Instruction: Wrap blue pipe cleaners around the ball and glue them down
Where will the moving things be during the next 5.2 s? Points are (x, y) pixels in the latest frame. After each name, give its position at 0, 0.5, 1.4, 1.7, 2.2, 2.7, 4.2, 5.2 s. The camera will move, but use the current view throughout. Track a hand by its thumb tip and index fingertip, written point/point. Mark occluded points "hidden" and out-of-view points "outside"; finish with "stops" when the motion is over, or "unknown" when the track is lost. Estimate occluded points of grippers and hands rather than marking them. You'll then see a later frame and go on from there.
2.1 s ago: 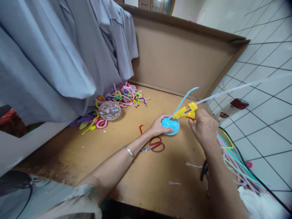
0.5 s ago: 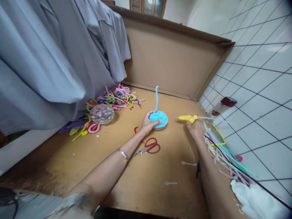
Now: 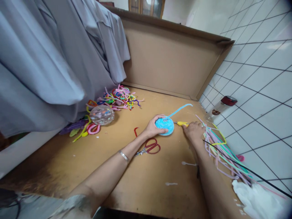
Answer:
left hand: (168, 132)/(165, 119) (169, 134)/(169, 122) (164, 125)/(168, 121) stops
right hand: (184, 125)/(192, 125) (168, 121)/(168, 121) (170, 123)/(170, 124) (169, 124)/(169, 125) (168, 125)/(168, 125) (168, 125)/(168, 125) (166, 123)/(169, 125) (168, 122)/(172, 124)

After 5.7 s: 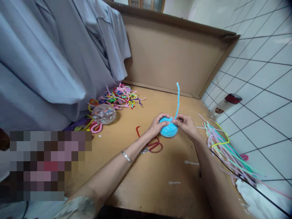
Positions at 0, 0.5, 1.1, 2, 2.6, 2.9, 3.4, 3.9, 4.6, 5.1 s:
left hand: (167, 123)/(169, 118) (168, 123)/(172, 120) (167, 123)/(166, 119) (168, 123)/(167, 120) (168, 124)/(168, 120) (168, 123)/(168, 122) (169, 122)/(170, 122) (174, 134)/(172, 120) (174, 134)/(171, 121) (170, 132)/(172, 118)
right hand: (171, 121)/(174, 123) (173, 120)/(176, 125) (176, 124)/(169, 124) (175, 122)/(167, 121) (177, 122)/(169, 124) (177, 122)/(169, 124) (177, 122)/(169, 125) (178, 123)/(170, 124) (172, 120)/(174, 123) (176, 121)/(173, 123)

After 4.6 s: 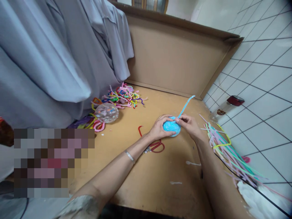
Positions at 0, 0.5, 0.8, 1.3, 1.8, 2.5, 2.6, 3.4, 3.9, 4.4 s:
left hand: (175, 134)/(174, 122) (172, 132)/(174, 119) (169, 130)/(172, 118) (169, 131)/(172, 119) (170, 132)/(174, 120) stops

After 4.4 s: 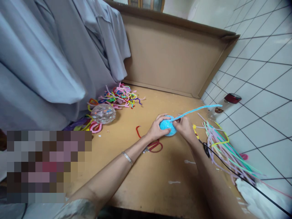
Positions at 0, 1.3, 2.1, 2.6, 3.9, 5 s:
yellow hot glue gun: (194, 127) hidden hidden (188, 126) (183, 109) (182, 109)
left hand: (170, 130)/(170, 119) (171, 132)/(172, 121) (172, 130)/(167, 118) (169, 125)/(163, 115) (171, 128)/(166, 115) (171, 129)/(167, 115)
right hand: (175, 122)/(176, 124) (171, 120)/(173, 120) (175, 115)/(170, 116) (185, 129)/(191, 130) (186, 116)/(189, 115) (186, 117)/(188, 115)

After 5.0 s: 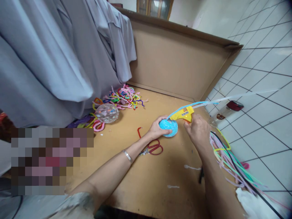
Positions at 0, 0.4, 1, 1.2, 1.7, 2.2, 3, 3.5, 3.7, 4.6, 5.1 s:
yellow hot glue gun: (184, 114) (185, 113) (184, 114) (184, 113) (190, 115) (188, 127) hidden hidden hidden hidden hidden
left hand: (172, 132)/(168, 118) (172, 132)/(168, 118) (172, 132)/(168, 119) (172, 132)/(168, 118) (172, 131)/(167, 118) (172, 132)/(168, 119) (174, 137)/(174, 124) (174, 138)/(174, 124) (174, 138)/(174, 124) (169, 127)/(171, 123) (167, 126)/(171, 124)
right hand: (187, 122)/(189, 120) (189, 121)/(191, 119) (188, 121)/(189, 119) (188, 122)/(189, 120) (188, 121)/(192, 123) (186, 130)/(190, 133) (174, 122)/(176, 123) (173, 125)/(177, 127) (174, 125)/(176, 127) (170, 127)/(173, 127) (170, 126)/(172, 127)

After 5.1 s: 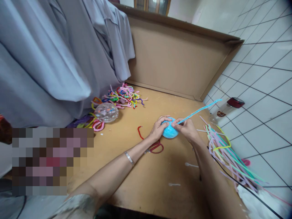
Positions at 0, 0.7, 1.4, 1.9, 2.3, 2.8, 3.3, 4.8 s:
left hand: (168, 124)/(171, 122) (169, 122)/(170, 121) (168, 122)/(168, 120) (168, 123)/(167, 120) (166, 121)/(166, 119) (167, 123)/(166, 119) (171, 127)/(168, 119) (166, 123)/(165, 119)

